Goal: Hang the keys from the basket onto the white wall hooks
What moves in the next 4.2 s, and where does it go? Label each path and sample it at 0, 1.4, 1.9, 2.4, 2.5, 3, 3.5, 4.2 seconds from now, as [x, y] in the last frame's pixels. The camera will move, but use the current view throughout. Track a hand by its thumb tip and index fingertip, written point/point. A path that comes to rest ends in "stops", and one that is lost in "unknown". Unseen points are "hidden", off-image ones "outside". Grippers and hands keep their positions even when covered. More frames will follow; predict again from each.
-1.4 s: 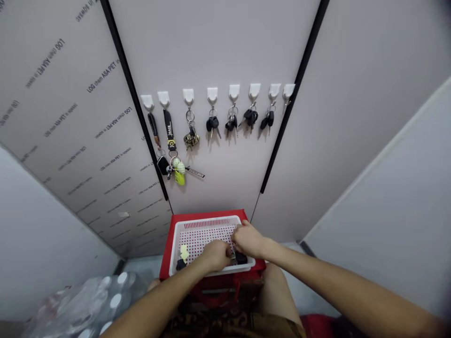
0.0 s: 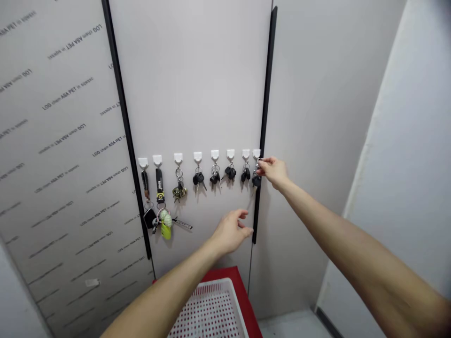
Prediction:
black car key fob with leather strap: [149, 207] [149, 207] [145, 187] [132, 200] [129, 204] [119, 246] [142, 271] [175, 309]
lanyard keychain with neon yellow tag: [164, 215] [164, 215] [163, 219] [145, 193] [142, 198] [141, 230] [161, 260] [202, 318]
keys with brass ornament keychain: [179, 190] [179, 190] [176, 190] [177, 176] [176, 181] [172, 241] [206, 314] hidden
bunch of black-headed keys: [199, 179] [199, 179] [199, 179] [199, 179] [199, 179] [199, 179] [199, 179] [193, 156]
bunch of black-headed keys: [215, 177] [215, 177] [215, 177] [215, 177] [215, 177] [215, 177] [215, 177] [215, 164]
left hand: [251, 232]/[249, 215] [185, 207]/[162, 174] [161, 198]/[141, 189] [148, 161]/[149, 169] [148, 159]/[148, 168] [151, 187]/[158, 197] unknown
right hand: [259, 163]/[261, 163] [189, 205]/[208, 166] [177, 192]/[181, 180] [175, 156]/[174, 163] [172, 156]/[171, 164] [176, 213]/[180, 223] [207, 247]/[205, 250] [215, 159]/[214, 164]

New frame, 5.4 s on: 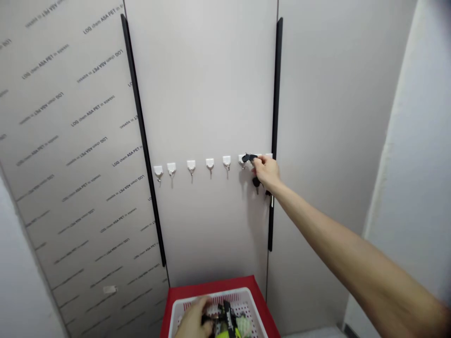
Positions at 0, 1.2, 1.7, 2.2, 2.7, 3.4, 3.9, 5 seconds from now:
lanyard keychain with neon yellow tag: [231, 325] [231, 325] [231, 325] [231, 325] [231, 325] [231, 325] outside [197, 288]
bunch of black-headed keys: [256, 181] [260, 159] [267, 156] hidden hidden hidden hidden hidden
black keys with long silver key: [269, 192] [281, 176] [279, 170] [236, 333] [246, 334] hidden hidden hidden
right hand: [255, 160]/[251, 163] [261, 162]/[264, 164] [266, 158]/[267, 164] [234, 323]/[237, 325] [224, 240]/[227, 273] [220, 308]/[229, 320] [237, 321]/[228, 306] [220, 293]/[223, 303]

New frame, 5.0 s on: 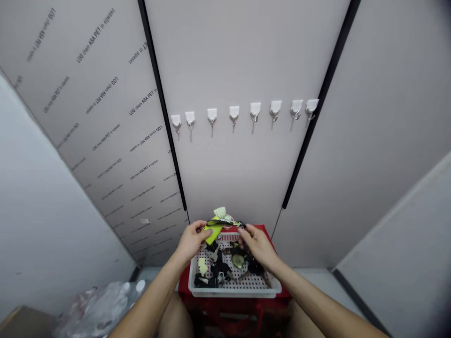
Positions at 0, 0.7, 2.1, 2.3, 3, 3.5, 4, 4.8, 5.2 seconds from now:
black car key fob with leather strap: hidden hidden hidden hidden hidden hidden hidden [206, 222] [191, 170]
lanyard keychain with neon yellow tag: [220, 223] [225, 246] [183, 184] [179, 181] [183, 178] stops
keys with brass ornament keychain: [238, 261] [238, 261] [238, 261] [238, 261] [237, 260] [235, 258] [235, 241] [237, 262] [237, 262]
left hand: [214, 232]/[214, 228] [221, 237]/[222, 223] [177, 149]/[180, 156] [180, 153]/[182, 158] [205, 259]/[210, 250] [225, 266]/[226, 261] [235, 257]/[237, 245] [206, 190]/[209, 197] [189, 136]/[193, 143]
right hand: [237, 231]/[239, 238] [220, 216]/[216, 223] [169, 137]/[176, 133] [172, 134]/[180, 140] [221, 249]/[218, 252] [241, 266]/[234, 256] [238, 238]/[234, 242] [203, 182]/[201, 187] [185, 128]/[186, 133]

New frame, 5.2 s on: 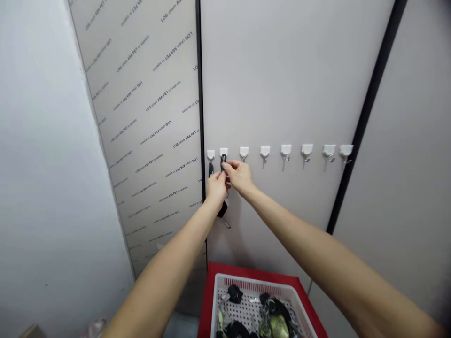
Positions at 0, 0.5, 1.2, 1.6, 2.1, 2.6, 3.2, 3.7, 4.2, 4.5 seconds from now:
keys with brass ornament keychain: [277, 325] [277, 325] [276, 329] [279, 327] [279, 298] [276, 276] [278, 275] [270, 275] [272, 284] [268, 276]
left hand: [226, 172]/[229, 178] [230, 184]/[231, 187] outside/[265, 325] [260, 332]/[265, 325] [272, 310]/[276, 302] [267, 274]/[267, 272] [258, 262]/[257, 265] [251, 250]/[251, 254] [265, 283]/[265, 282] [259, 270]/[258, 275]
right hand: [223, 164]/[221, 167] [226, 176]/[224, 177] outside/[268, 316] [277, 308]/[283, 325] [276, 271]/[278, 285] [275, 259]/[273, 270] [278, 251]/[280, 262] [272, 266]/[264, 258] [268, 277]/[260, 260] [267, 271]/[257, 260]

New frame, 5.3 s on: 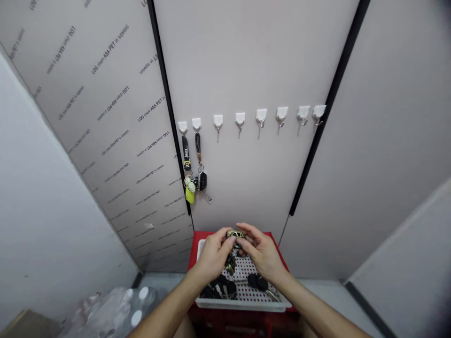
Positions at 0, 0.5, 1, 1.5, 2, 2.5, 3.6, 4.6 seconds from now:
keys with brass ornament keychain: [234, 241] [238, 242] [239, 243] [241, 244] [243, 247] [246, 253] [246, 257] [245, 262]
left hand: [234, 238]/[238, 235] [240, 242]/[244, 234] [239, 244]/[243, 249] [241, 244]/[245, 240] [239, 241]/[246, 243] [239, 236]/[246, 247] [235, 242]/[240, 257] [235, 245]/[240, 252]
right hand: [238, 240]/[235, 227] [245, 238]/[234, 231] [244, 242]/[239, 241] [247, 246]/[242, 239] [247, 248]/[241, 235] [245, 255]/[240, 236] [243, 248]/[240, 246] [246, 255]/[247, 237]

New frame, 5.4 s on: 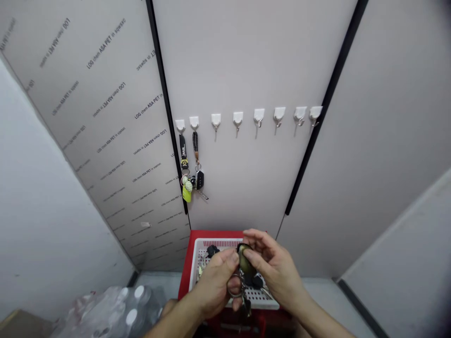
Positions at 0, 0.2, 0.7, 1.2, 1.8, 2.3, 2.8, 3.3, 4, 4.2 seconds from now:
keys with brass ornament keychain: [245, 265] [243, 262] [243, 266] [245, 257] [241, 251] [215, 228] [220, 227] [218, 222] [215, 194] [208, 161]
left hand: [239, 255]/[247, 258] [254, 276]/[247, 255] [254, 276]/[255, 268] [245, 254]/[251, 252] [243, 244]/[245, 247] [224, 213]/[223, 206] [218, 202]/[219, 192] [214, 199]/[213, 191] [211, 174]/[209, 167] [207, 145]/[204, 143]
right hand: [245, 250]/[242, 239] [242, 251]/[238, 245] [244, 266]/[238, 256] [251, 260]/[242, 241] [245, 244]/[238, 241] [240, 225]/[234, 219] [221, 218]/[215, 218] [230, 224]/[225, 221] [215, 173]/[216, 176] [214, 143]/[214, 144]

